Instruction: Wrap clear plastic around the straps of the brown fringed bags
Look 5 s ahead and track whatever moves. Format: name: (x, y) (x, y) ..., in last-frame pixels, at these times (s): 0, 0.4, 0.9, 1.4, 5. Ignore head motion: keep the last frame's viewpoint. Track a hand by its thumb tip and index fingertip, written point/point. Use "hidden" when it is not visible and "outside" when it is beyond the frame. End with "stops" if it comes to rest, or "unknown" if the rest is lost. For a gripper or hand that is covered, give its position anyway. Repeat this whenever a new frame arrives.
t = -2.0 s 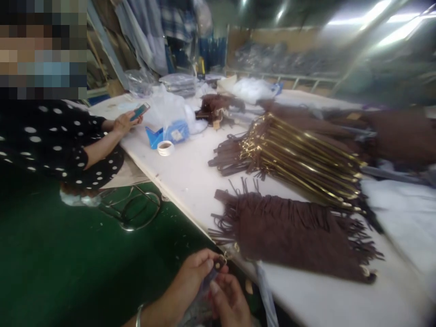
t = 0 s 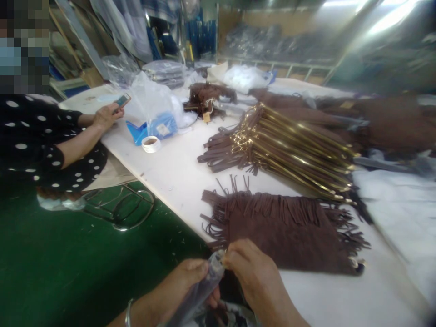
clear plastic strap sleeve: (200, 291) (210, 292) (208, 296) (209, 299) (221, 309)
left hand: (210, 263)/(217, 287) (225, 258)/(230, 278) (213, 261)/(226, 276) (220, 277)/(218, 276) (231, 277)/(228, 275)
right hand: (230, 262)/(226, 268) (243, 266)/(231, 249) (237, 262)/(228, 252) (237, 291)/(229, 275) outside/(271, 324)

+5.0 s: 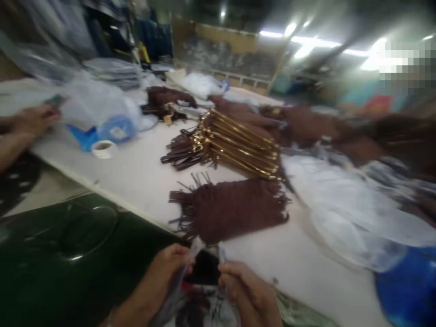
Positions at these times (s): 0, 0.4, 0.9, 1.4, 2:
brown fringed suede bag: (233, 211) (229, 214) (228, 214) (227, 212) (225, 216)
clear plastic strap sleeve: (181, 282) (172, 289) (168, 303) (176, 288) (176, 288)
left hand: (192, 256)/(190, 256) (187, 265)/(183, 264) (189, 279)/(185, 268) (185, 260)/(183, 268) (190, 271)/(193, 272)
right hand: (228, 277)/(219, 274) (192, 273)/(179, 270) (194, 275)/(181, 267) (196, 269)/(193, 248) (198, 270)/(196, 252)

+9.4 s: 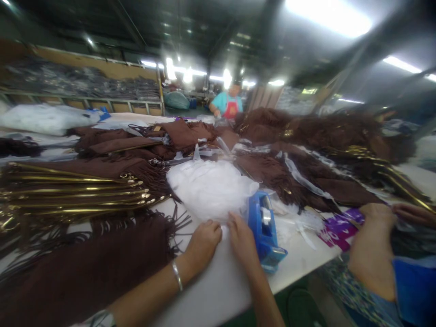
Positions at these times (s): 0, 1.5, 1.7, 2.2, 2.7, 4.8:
clear plastic strap sleeve: hidden hidden hidden (217, 239) (197, 252) outside
left hand: (219, 237)/(220, 238) (218, 251)/(218, 250) (214, 246)/(216, 251) (215, 250)/(218, 253) (188, 241)/(182, 258) outside
right hand: (233, 223)/(229, 214) (229, 248)/(222, 249) (226, 248)/(222, 250) (224, 250)/(220, 255) (210, 252)/(209, 257) outside

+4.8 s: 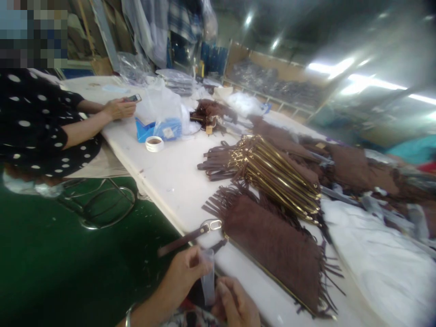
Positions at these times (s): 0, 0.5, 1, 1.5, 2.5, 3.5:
brown fringed suede bag: (272, 250) (264, 254) stops
clear plastic strap sleeve: (208, 277) (177, 299) (178, 306) (171, 304) (182, 309) (200, 299)
left hand: (213, 265)/(203, 269) (188, 294)/(189, 292) (184, 300)/(186, 306) (178, 296)/(177, 300) (197, 286)/(194, 291) (208, 273)/(214, 272)
right hand: (222, 282)/(215, 289) (200, 276)/(195, 270) (200, 275)/(196, 274) (202, 276)/(197, 282) (219, 285)/(217, 281) (224, 289)/(219, 272)

